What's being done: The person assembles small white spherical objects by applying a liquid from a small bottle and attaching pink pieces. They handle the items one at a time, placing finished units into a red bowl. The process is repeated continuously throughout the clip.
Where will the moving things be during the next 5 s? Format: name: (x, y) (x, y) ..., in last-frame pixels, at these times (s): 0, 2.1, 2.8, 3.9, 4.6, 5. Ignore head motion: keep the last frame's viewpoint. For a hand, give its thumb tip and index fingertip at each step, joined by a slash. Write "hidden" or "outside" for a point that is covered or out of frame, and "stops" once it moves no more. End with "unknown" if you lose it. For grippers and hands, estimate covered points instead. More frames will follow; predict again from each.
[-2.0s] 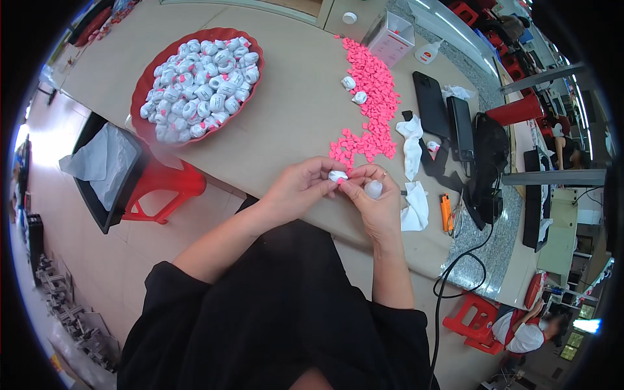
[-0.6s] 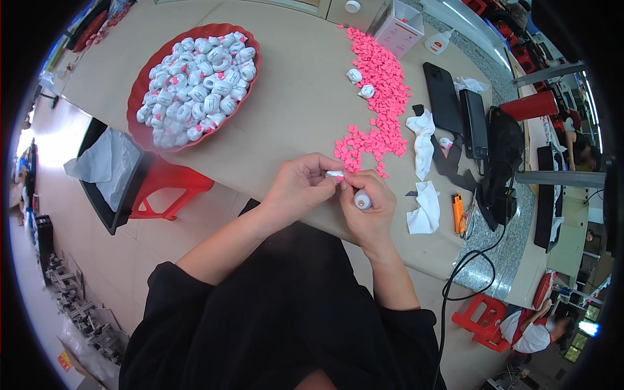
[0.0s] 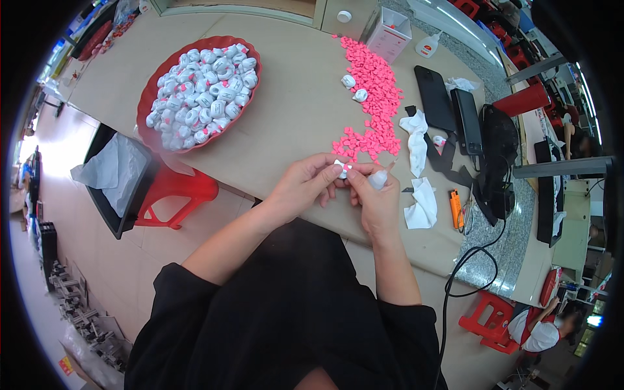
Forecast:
small white round piece: (348, 81) (348, 81) (327, 152) (324, 161) stops
translucent glue bottle: (378, 178) (362, 174) (414, 172) (375, 184) stops
left hand: (340, 168)/(348, 168) (317, 83)/(312, 62) (331, 161)/(335, 146) (328, 171)/(327, 156) stops
right hand: (350, 172)/(348, 170) (356, 175)/(367, 163) (419, 174)/(421, 160) (365, 185)/(380, 174) (359, 185)/(379, 174) (356, 186)/(377, 175)

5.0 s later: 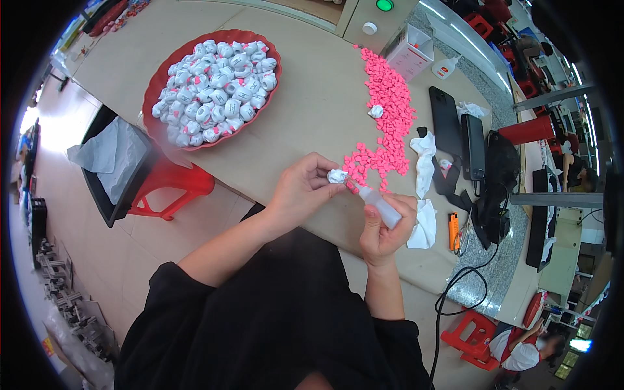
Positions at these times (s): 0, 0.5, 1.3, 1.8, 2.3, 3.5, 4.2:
small white round piece: (336, 176) (336, 175) (336, 174) (336, 176) (335, 177) (350, 191) (347, 186)
translucent glue bottle: (381, 207) (383, 206) (410, 202) (413, 208) (383, 208) (387, 210) (377, 210)
small pink piece: hidden hidden hidden hidden (369, 192) (355, 196) (351, 191)
left hand: (339, 186)/(338, 169) (338, 185)/(338, 169) (338, 184)/(337, 168) (337, 187)/(335, 170) (339, 187)/(337, 170) (348, 198)/(359, 184) (346, 191)/(355, 181)
right hand: (365, 205)/(388, 196) (367, 204)/(389, 197) (405, 202)/(416, 195) (407, 209)/(414, 198) (376, 202)/(377, 193) (360, 199)/(364, 191) (354, 195)/(355, 189)

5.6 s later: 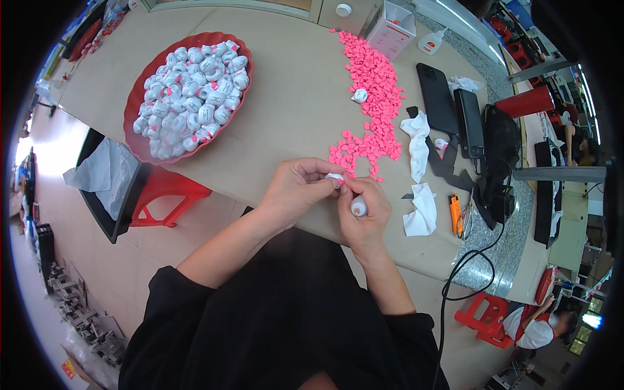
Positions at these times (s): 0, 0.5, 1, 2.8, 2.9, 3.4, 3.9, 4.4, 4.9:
small white round piece: (360, 96) (360, 96) (360, 96) (327, 171) stops
translucent glue bottle: (359, 207) (375, 191) (368, 199) (390, 191) (388, 193) (381, 198) stops
left hand: (337, 181)/(344, 171) (336, 170)/(343, 169) (338, 174)/(344, 169) (329, 180)/(332, 161) stops
right hand: (343, 190)/(349, 181) (349, 179)/(347, 178) (345, 182)/(346, 178) (387, 190)/(395, 179) (384, 192)/(393, 181) (371, 199)/(387, 187) (371, 198)/(385, 186) (367, 197)/(383, 185) (365, 197)/(383, 187)

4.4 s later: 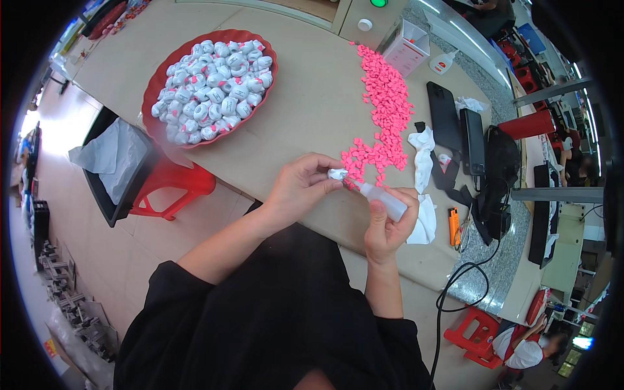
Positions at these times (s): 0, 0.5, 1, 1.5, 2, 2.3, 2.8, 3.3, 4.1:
translucent glue bottle: (383, 201) (384, 201) (385, 201) (385, 203) (383, 202) (393, 201) (426, 185) (422, 186) (422, 186)
right hand: (374, 200)/(389, 191) (371, 201)/(389, 193) (372, 200)/(390, 191) (374, 201)/(389, 193) (370, 201)/(388, 192) (386, 200)/(400, 192) (417, 185)/(436, 179) (420, 198)/(437, 190) (361, 189)/(358, 180)

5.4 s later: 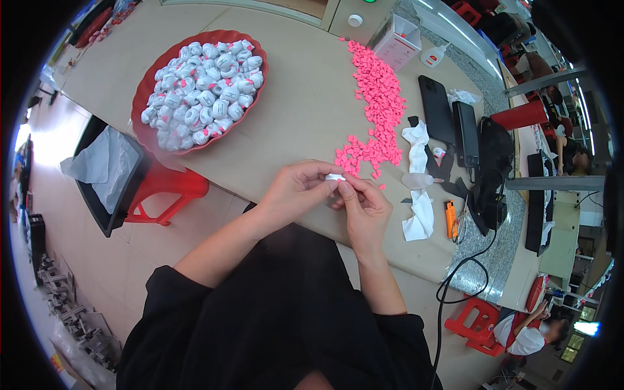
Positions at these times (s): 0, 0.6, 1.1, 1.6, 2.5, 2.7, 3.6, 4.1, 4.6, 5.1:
red bowl of white pieces: (200, 92) (200, 92) (200, 92) (200, 92) (200, 92) (205, 88) (213, 76) (515, 199) (503, 257) (497, 271)
left hand: (333, 183)/(344, 172) (330, 182)/(342, 172) (335, 170)/(341, 171) (336, 178)/(343, 169) (155, 97)/(144, 83) (148, 109)/(156, 100) (132, 109)/(155, 72) (499, 172)/(504, 161) (504, 229)/(505, 230) (502, 246)/(503, 244)
right hand: (343, 185)/(342, 175) (337, 190)/(340, 181) (351, 177)/(345, 177) (344, 182)/(340, 178) (289, 144)/(293, 128) (258, 115)/(260, 104) (264, 146)/(294, 77) (514, 284)/(530, 252) (494, 298)/(501, 291) (487, 301)/(493, 300)

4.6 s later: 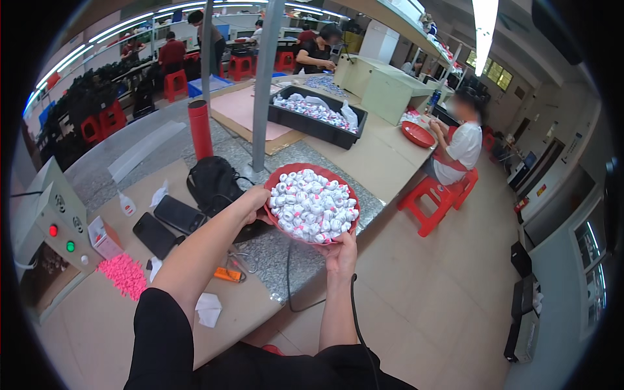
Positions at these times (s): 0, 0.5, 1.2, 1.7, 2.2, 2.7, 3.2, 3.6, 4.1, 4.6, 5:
red bowl of white pieces: (312, 204) (335, 207) (369, 174) (375, 169) (377, 154) stops
handful of white round pieces: hidden hidden hidden hidden hidden hidden hidden hidden (76, 261) (128, 335) (131, 338)
left hand: (271, 203)/(280, 197) (302, 200)/(306, 195) (166, 262)/(172, 257) (111, 305)/(116, 300) (104, 333)/(108, 326) (101, 329)/(105, 325) (78, 256)/(69, 247) (75, 241)/(72, 233) (81, 259)/(76, 253) (133, 336)/(128, 327) (145, 343)/(133, 325)
right hand: (338, 236)/(347, 214) (353, 234)/(365, 219) (373, 192)/(385, 192) (380, 179)/(382, 175) (386, 173)/(378, 163) (314, 176)/(314, 169) (304, 235)/(305, 224) (264, 254)/(265, 246) (214, 288)/(211, 281) (183, 300)/(180, 278) (181, 296)/(180, 280)

